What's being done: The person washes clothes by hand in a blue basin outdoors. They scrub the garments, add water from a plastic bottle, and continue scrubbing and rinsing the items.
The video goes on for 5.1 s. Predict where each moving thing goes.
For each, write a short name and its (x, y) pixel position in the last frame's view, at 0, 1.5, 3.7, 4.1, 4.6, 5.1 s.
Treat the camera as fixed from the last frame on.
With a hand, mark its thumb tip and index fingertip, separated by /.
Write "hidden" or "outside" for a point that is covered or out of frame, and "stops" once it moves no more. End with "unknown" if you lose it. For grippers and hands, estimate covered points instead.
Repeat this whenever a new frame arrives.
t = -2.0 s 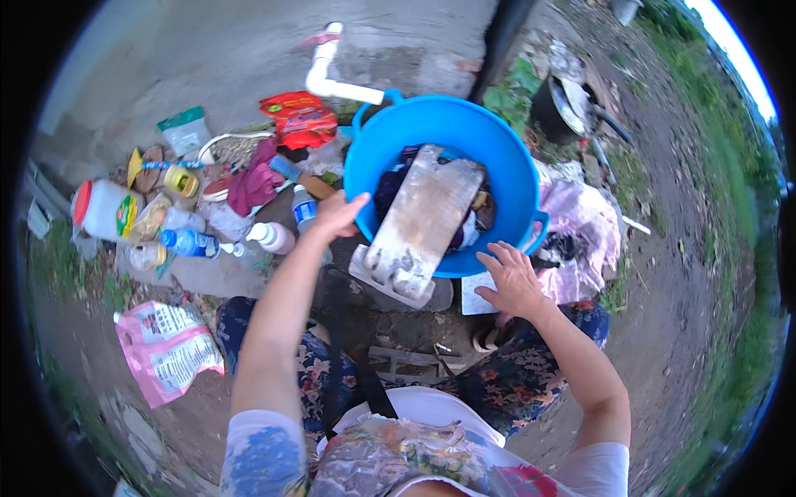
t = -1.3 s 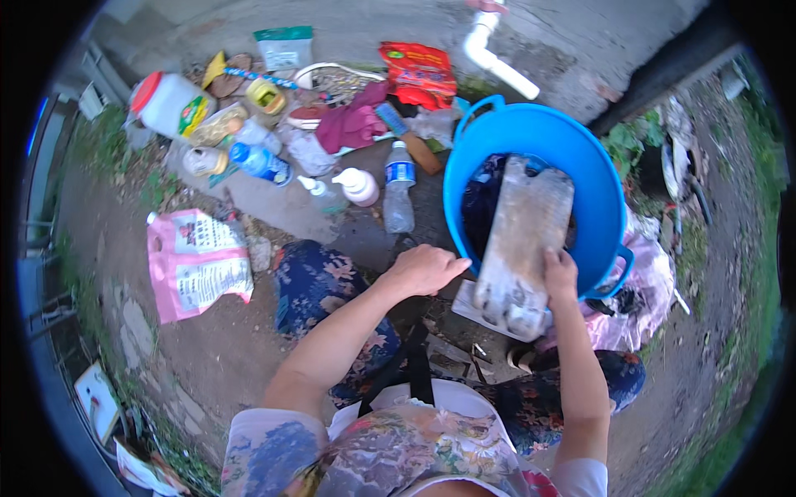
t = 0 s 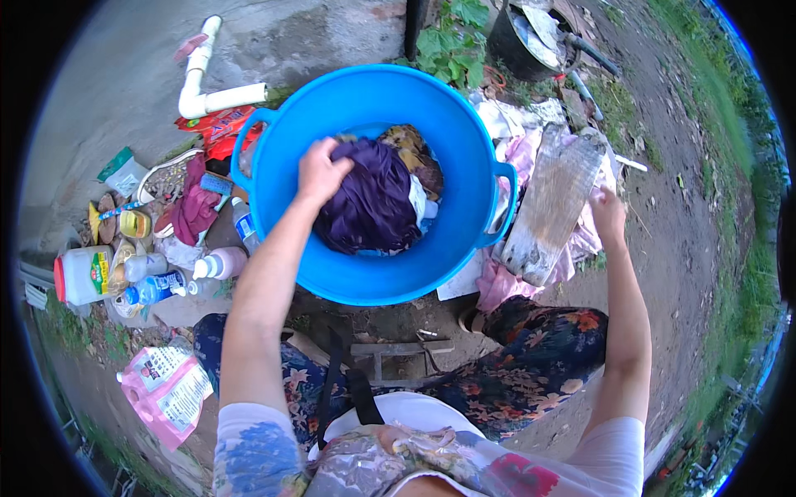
dark purple garment: (367, 199) (328, 225) (383, 183) (364, 204) (356, 204) (333, 185)
white garment with red print: (419, 203) (419, 203) (387, 211) (366, 247) (366, 247) (388, 228)
brown patterned garment: (412, 155) (398, 185) (405, 247) stops
left hand: (350, 162)/(341, 147) (370, 233)/(358, 202) (416, 189)/(402, 182) (372, 220)/(357, 196) (310, 167)/(316, 174) (359, 219)/(358, 198)
right hand: (592, 196)/(602, 191) (375, 244)/(385, 227) (430, 155)/(420, 162) (377, 225)/(382, 211) (394, 212)/(415, 188) (426, 196)/(411, 175)

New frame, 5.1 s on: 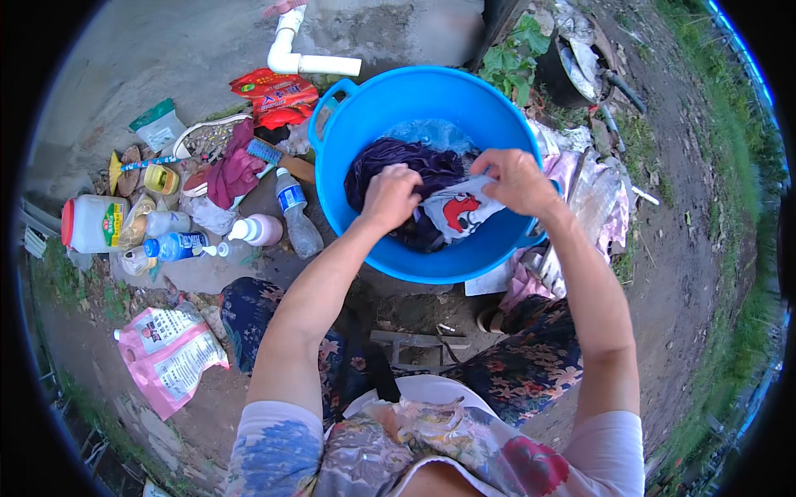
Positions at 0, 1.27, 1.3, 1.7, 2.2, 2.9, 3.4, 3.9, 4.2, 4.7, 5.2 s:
white garment with red print: (463, 207) (444, 196) (444, 199) (445, 169) (440, 188) (438, 187) (438, 187) (438, 187) (438, 187) (438, 187) (430, 186)
pink detergent pouch: (169, 357) (169, 357) (169, 357) (169, 357) (169, 357) (173, 353) (193, 377) (200, 367) stops
blue detergent bottle: (177, 246) (177, 246) (177, 246) (177, 246) (177, 246) (177, 246) (177, 246) (182, 249) (124, 243) (511, 179) (534, 172)
left hand: (414, 203)/(417, 183) (437, 230)/(413, 177) (436, 231)/(413, 180) (443, 233)/(417, 182) (280, 196)/(268, 179) (156, 354)/(154, 349) (193, 370)/(181, 358) (165, 247)/(152, 236) (106, 247)/(91, 228) (486, 151)/(476, 126) (417, 170)/(416, 167)
right hand: (489, 189)/(478, 169) (454, 177)/(475, 170) (455, 183)/(473, 178) (428, 169)/(437, 171) (463, 179)/(465, 165) (518, 179)/(522, 163) (330, 177)/(325, 153) (403, 258)/(402, 230) (391, 254)/(386, 206) (508, 229)/(532, 162) (555, 172)/(549, 155)

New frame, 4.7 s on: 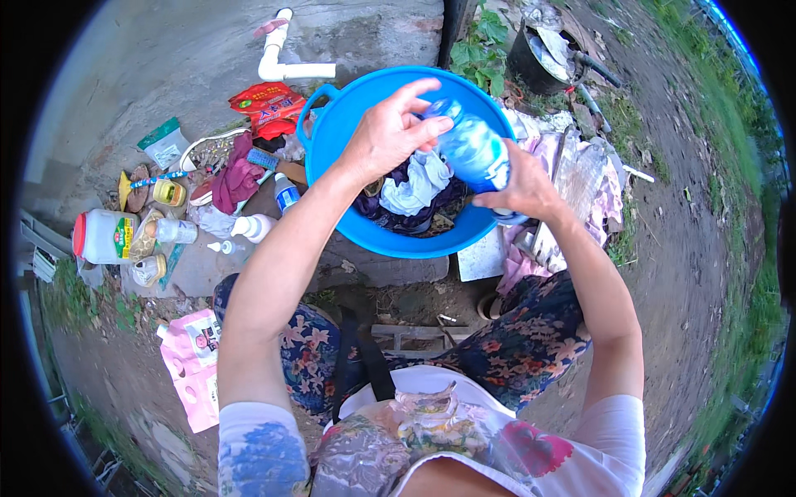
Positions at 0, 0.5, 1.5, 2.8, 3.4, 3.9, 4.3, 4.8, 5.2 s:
white garment with red print: (414, 184) (410, 178) (417, 179) (414, 184) (412, 182) (414, 183) (417, 176) (408, 199) (415, 187)
blue detergent bottle: (475, 152) (504, 148) (506, 140) (493, 144) (561, 93) (541, 113) (538, 97) stops
left hand: (439, 123)/(431, 105) (397, 166)/(396, 163) (407, 165)/(405, 148) (399, 167)/(398, 155) (395, 209)/(398, 185) (394, 204)/(398, 193) (411, 220)/(408, 196) (416, 222)/(405, 193) (417, 224)/(405, 186)
right hand: (478, 197)/(492, 133) (521, 143)/(513, 128) (519, 142)/(511, 123) (518, 161)/(511, 129) (544, 106)/(561, 93) (531, 131)/(543, 122) (453, 118)/(449, 111) (394, 218)/(403, 201) (415, 180)/(426, 179)

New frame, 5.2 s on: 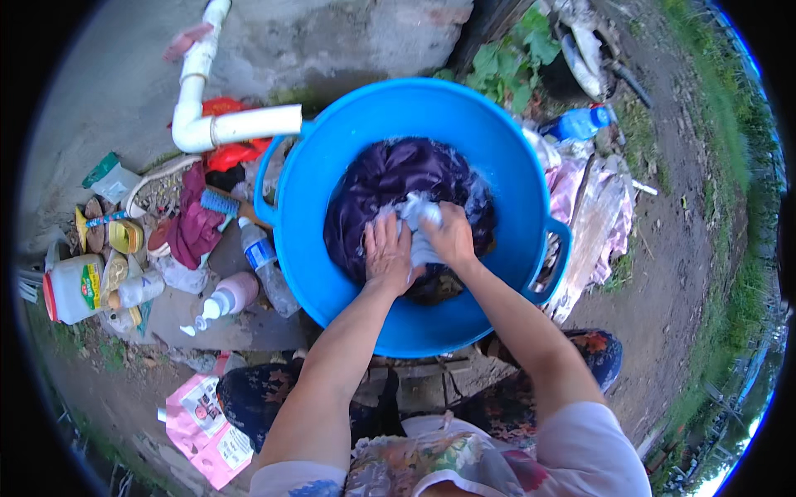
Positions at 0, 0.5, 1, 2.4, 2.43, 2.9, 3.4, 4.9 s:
white garment with red print: (418, 226) (434, 187) (425, 238) (426, 204) (428, 201) (409, 228) (416, 225) (398, 253)
left hand: (418, 266)/(405, 220) (438, 228)/(414, 184) (420, 258)/(407, 213) (414, 228)/(401, 214) (417, 229)/(408, 216) (405, 257)/(396, 218) (419, 256)/(407, 217) (425, 279)/(414, 242)
right hand: (419, 219)/(431, 213) (447, 148)/(438, 150) (428, 239)/(437, 227) (436, 172)/(441, 168) (440, 175)/(446, 169) (391, 235)/(403, 228) (388, 213)/(404, 207) (389, 264)/(398, 246)

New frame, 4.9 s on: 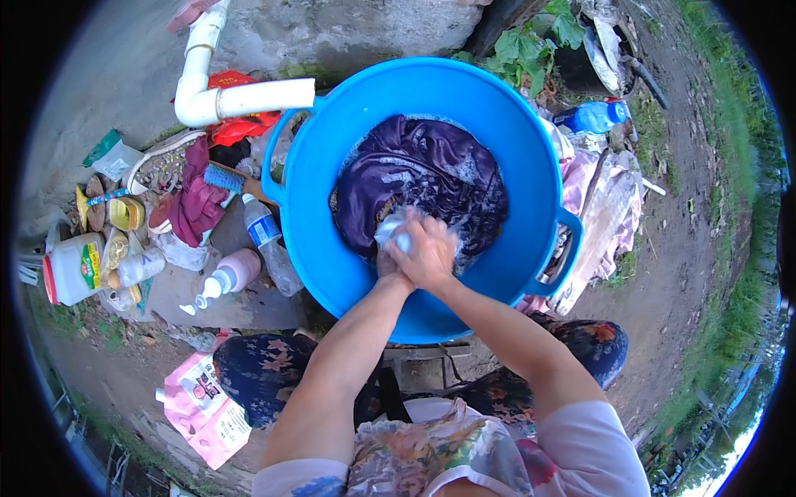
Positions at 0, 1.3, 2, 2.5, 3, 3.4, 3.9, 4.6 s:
dark purple garment: (413, 168) (434, 224) (370, 202) (375, 205) (428, 228) (428, 228) (428, 228) (419, 239)
white garment with red print: (404, 234) (414, 145) (408, 181) (406, 178) (419, 171) (426, 173) (439, 177) (407, 173)
left hand: (431, 261)/(421, 223) (424, 178)/(436, 156) (414, 229)/(415, 196) (414, 223)/(413, 197) (412, 215)/(423, 191) (400, 222)/(408, 174) (406, 226)/(407, 180) (372, 144)/(377, 151)
right hand: (395, 245)/(405, 227) (409, 267)/(412, 242) (393, 198)/(405, 183) (398, 192)/(410, 183) (436, 159)/(448, 159) (432, 167)/(449, 153) (440, 160)/(453, 158) (431, 212)/(437, 209)

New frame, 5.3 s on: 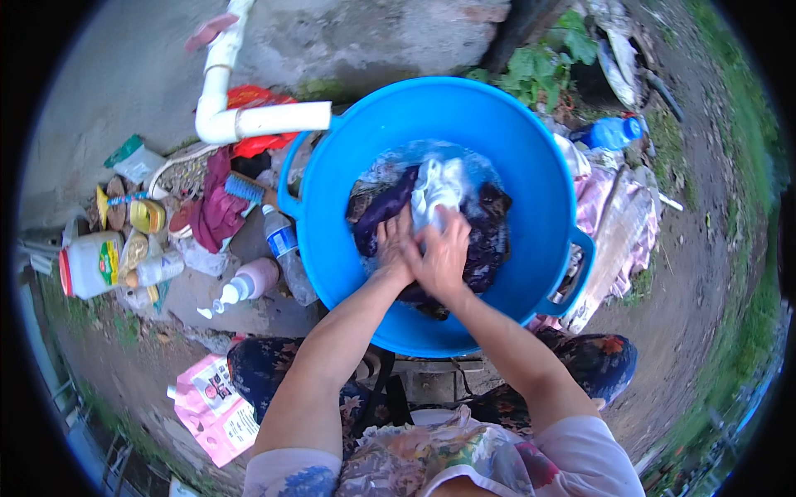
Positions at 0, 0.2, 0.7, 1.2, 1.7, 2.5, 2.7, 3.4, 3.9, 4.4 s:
white garment with red print: (437, 196) (454, 172) (453, 176) (446, 189) (446, 181) (460, 192) (448, 201) (486, 199) (459, 189) (464, 192)
clear water bottle with blue label: (287, 253) (287, 253) (287, 253) (291, 232) (252, 146) (252, 154) stops
left hand: (424, 244)/(412, 208) (428, 238)/(442, 205) (443, 239)/(438, 210) (310, 243)/(269, 225) (257, 161)/(223, 149) (134, 387)/(131, 371) (97, 396)/(84, 363) (448, 227)/(443, 200) (440, 186)/(433, 183) (455, 219)/(432, 199)
right hand: (420, 235)/(430, 230) (453, 163)/(469, 156) (434, 170)/(451, 157) (431, 226)/(444, 204) (437, 222)/(450, 196) (448, 253)/(453, 220) (439, 253)/(444, 221) (552, 190)/(520, 173) (423, 243)/(441, 197) (491, 170)/(493, 152)

